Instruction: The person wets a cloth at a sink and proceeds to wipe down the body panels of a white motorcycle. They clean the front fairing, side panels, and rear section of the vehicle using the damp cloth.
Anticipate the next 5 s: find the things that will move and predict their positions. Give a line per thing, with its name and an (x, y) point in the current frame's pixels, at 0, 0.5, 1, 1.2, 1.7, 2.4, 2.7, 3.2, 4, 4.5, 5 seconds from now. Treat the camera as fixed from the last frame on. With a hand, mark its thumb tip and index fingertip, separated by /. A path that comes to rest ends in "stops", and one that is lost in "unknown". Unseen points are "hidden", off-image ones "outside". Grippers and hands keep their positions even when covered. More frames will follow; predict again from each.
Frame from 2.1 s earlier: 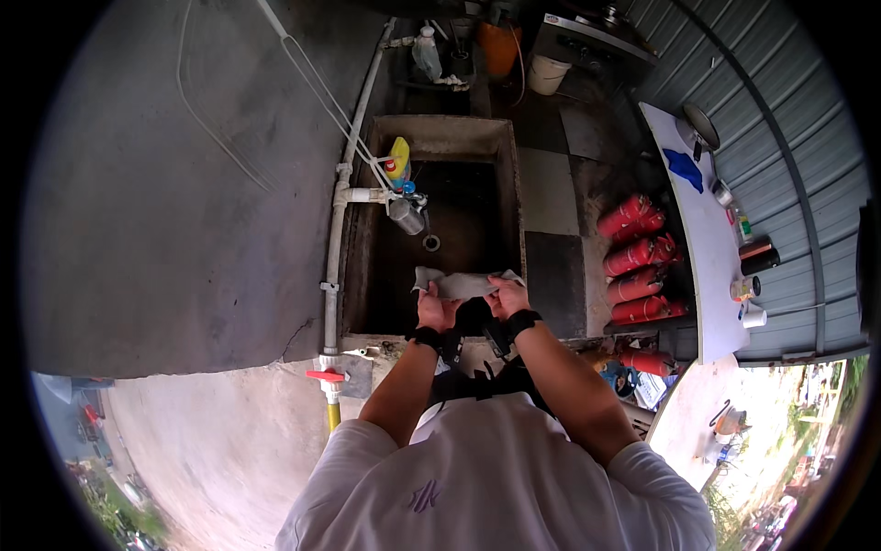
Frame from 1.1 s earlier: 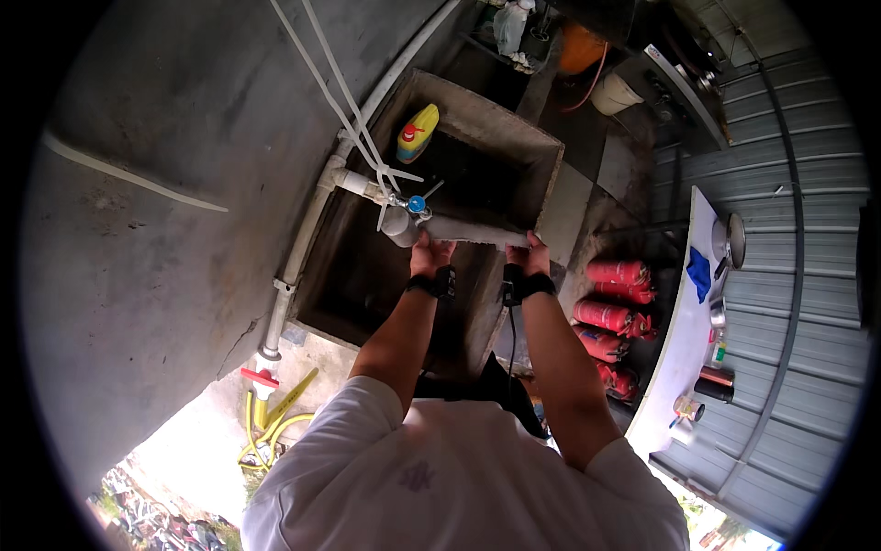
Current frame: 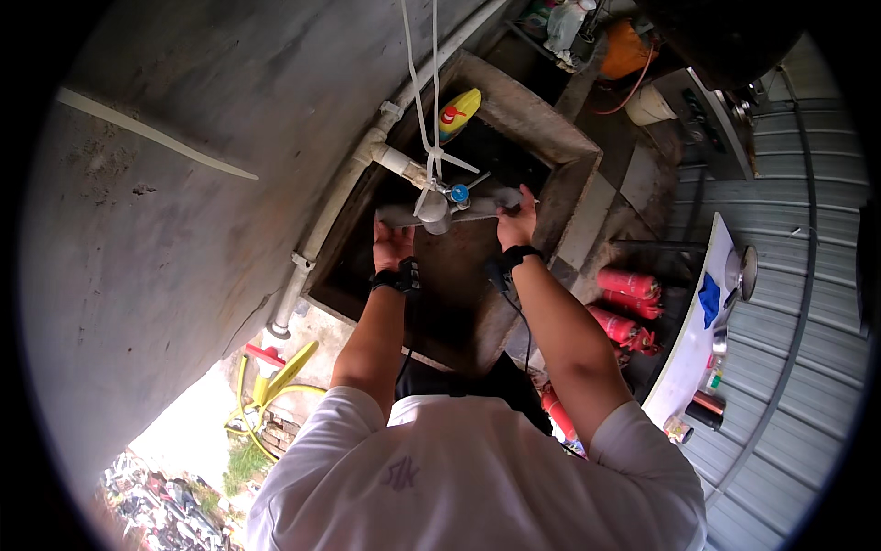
grey cloth: (457, 211) (398, 226) (407, 249) (428, 257) (461, 238) (450, 248) (433, 273) (455, 264) (461, 266) (439, 247) (461, 250)
left hand: (378, 219)/(378, 207) (336, 237)/(341, 226) (351, 255)/(353, 243) (378, 257)/(379, 246) (467, 234)/(469, 230) (445, 247)/(448, 241) (426, 260)/(429, 254) (425, 265)/(433, 243) (459, 264)/(460, 249) (399, 246)/(410, 222) (462, 277)/(454, 234)
right hand: (499, 208)/(517, 184) (460, 218)/(473, 187) (449, 232)/(449, 201) (462, 240)/(462, 201) (478, 261)/(467, 215) (471, 196)/(484, 190) (484, 256)/(492, 229) (486, 284)/(490, 274) (464, 306)/(459, 279) (467, 261)/(472, 249) (464, 270)/(469, 247)

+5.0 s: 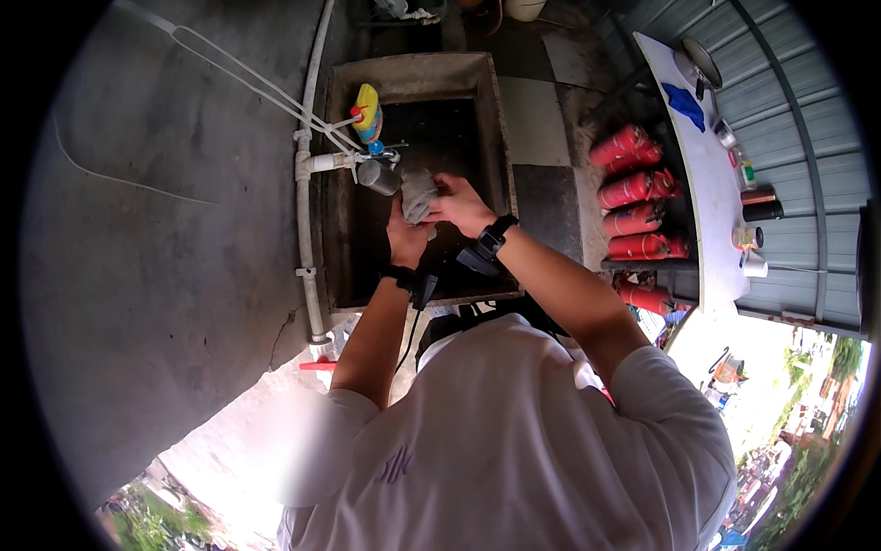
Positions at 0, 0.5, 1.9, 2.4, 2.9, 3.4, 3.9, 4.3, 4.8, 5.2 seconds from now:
grey cloth: (418, 194) (436, 239) (445, 204) (444, 196) (435, 206) (436, 219) (442, 217) (438, 221) (427, 201) (509, 298)
left hand: (437, 215)/(409, 190) (434, 237)/(442, 221) (425, 202)/(441, 203) (425, 216)/(444, 164) (428, 212)/(431, 193) (432, 227)/(441, 205) (438, 229)/(439, 208) (439, 226)/(437, 214) (440, 218)/(435, 217) (483, 287)/(489, 276)
right hand: (426, 204)/(421, 187) (446, 210)/(411, 204) (430, 216)/(430, 209) (440, 213)/(439, 212) (434, 228)/(433, 208) (434, 232)/(443, 222) (438, 241)/(439, 230) (441, 233)/(445, 219) (430, 211)/(432, 200) (499, 314)/(517, 299)

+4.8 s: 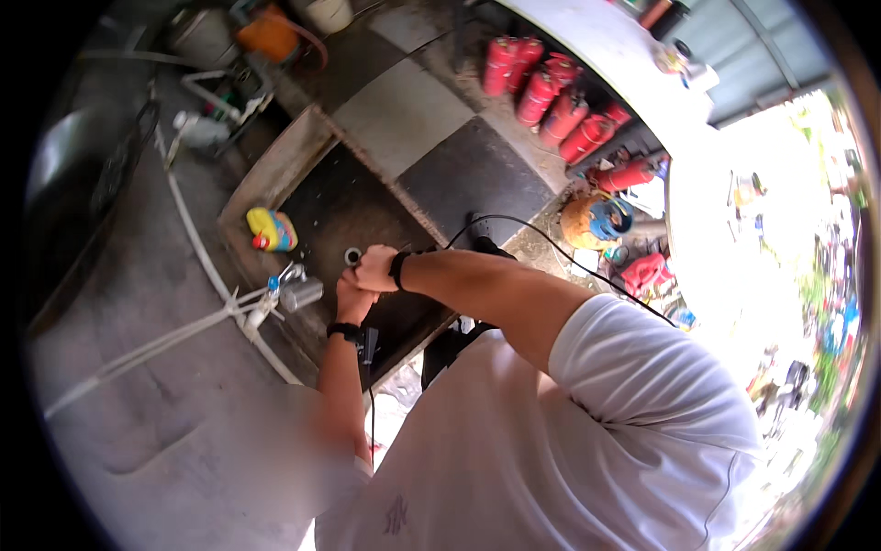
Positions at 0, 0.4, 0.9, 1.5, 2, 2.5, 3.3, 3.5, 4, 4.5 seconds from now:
grey cloth: (355, 274) (480, 299) (624, 462) (701, 427) (722, 438) (758, 429) (778, 409) (786, 400) (798, 383) (812, 356)
left hand: (377, 278)/(372, 280) (450, 308)/(449, 295) (620, 385)/(618, 380) (694, 431)/(706, 425) (717, 440)/(724, 436) (754, 431)/(760, 426) (780, 404)/(780, 404) (790, 393)/(790, 393) (801, 378)/(802, 378) (809, 350)/(811, 350)
right hand: (363, 281)/(357, 271) (482, 317)/(487, 295) (615, 460)/(627, 467) (698, 426)/(705, 432) (720, 445)/(716, 446) (759, 435)/(756, 435) (779, 410)/(780, 410) (785, 405)/(787, 405) (796, 388)/(796, 387) (815, 360)/(816, 359)

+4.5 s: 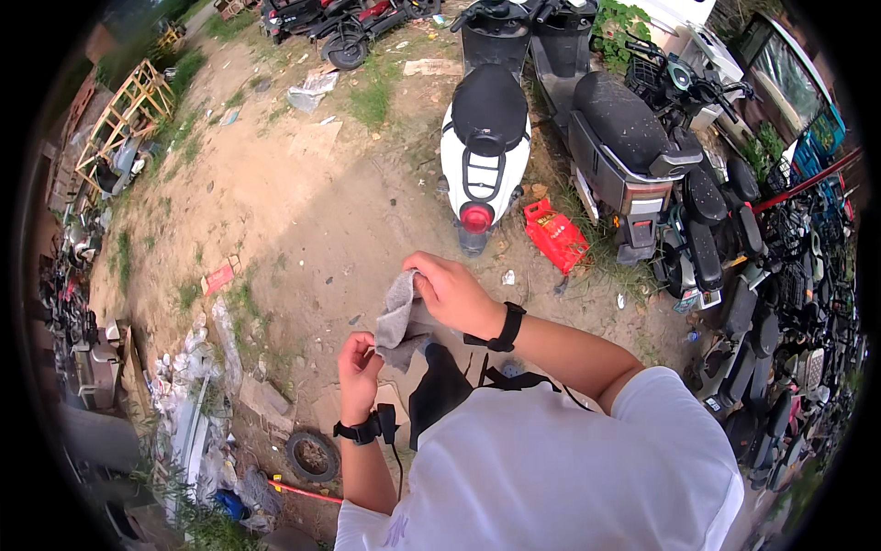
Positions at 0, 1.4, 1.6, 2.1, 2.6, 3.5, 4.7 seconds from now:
grey cloth: (399, 320) (373, 22) (403, 11) (493, 20) (476, 97) (468, 117) (455, 99)
left hand: (380, 355)/(376, 341) outside outside outside (458, 78)/(460, 75) (482, 92)/(479, 90) (450, 83)/(450, 84)
right hand: (415, 281)/(409, 268) (403, 63)/(406, 57) (439, 56)/(442, 52) (511, 53)/(519, 50) (446, 124)/(453, 127) (483, 148)/(481, 157) (447, 114)/(447, 122)

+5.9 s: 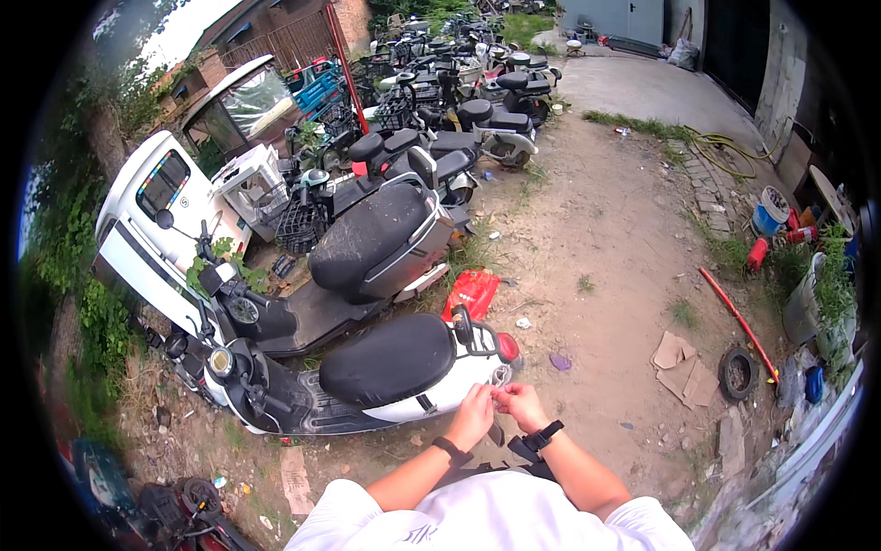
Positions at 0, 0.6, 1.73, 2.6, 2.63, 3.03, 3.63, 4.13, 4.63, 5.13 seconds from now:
grey cloth: (500, 386) (592, 313) (574, 304) (495, 535) (488, 545) (440, 537) (269, 498) (241, 426) (241, 380) (237, 346)
left hand: (489, 400)/(495, 390) (582, 332)/(586, 319) (560, 334)/(551, 321) outside outside outside/(432, 547) (265, 522)/(264, 524) (231, 451)/(233, 443) (225, 398)/(219, 379) (216, 371)/(210, 363)
right hand: (494, 392)/(495, 395) (591, 328)/(581, 323) (569, 286)/(562, 277) (482, 514)/(472, 512) (476, 521)/(465, 520) (418, 523)/(416, 522) (262, 461)/(263, 477) (244, 405)/(254, 403) (235, 376)/(237, 363) (239, 353)/(238, 351)

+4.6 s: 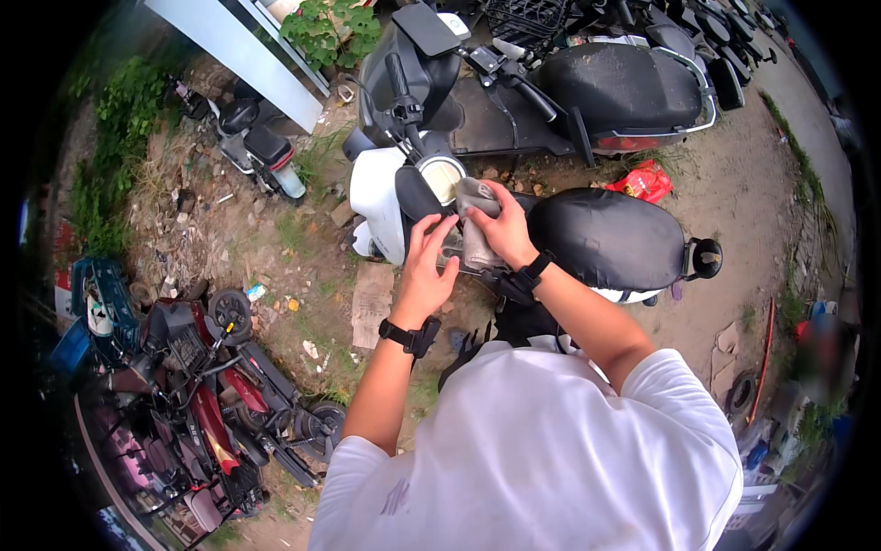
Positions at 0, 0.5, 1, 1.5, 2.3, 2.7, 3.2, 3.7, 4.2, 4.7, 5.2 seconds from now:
grey cloth: (478, 223) (453, 152) (453, 184) (478, 261) (400, 152) (343, 248) (403, 180) (360, 252) (411, 208) (430, 229) (401, 314)
left hand: (454, 259)/(457, 225) (418, 193)/(397, 173) (414, 191)/(397, 173) (407, 208)/(414, 192) (393, 163)/(407, 148) (336, 255)/(347, 250) (407, 192)/(416, 178) (358, 259)/(364, 255) (414, 219)/(416, 219) (421, 241)/(437, 234) (390, 315)/(411, 312)
right hand: (469, 214)/(473, 191) (458, 166)/(451, 160) (455, 200)/(447, 167) (483, 258)/(487, 234) (415, 179)/(423, 156) (416, 180)/(421, 160) (416, 182)/(419, 168) (451, 287)/(447, 277) (467, 308)/(465, 302) (514, 412)/(515, 409) (528, 434)/(527, 430)

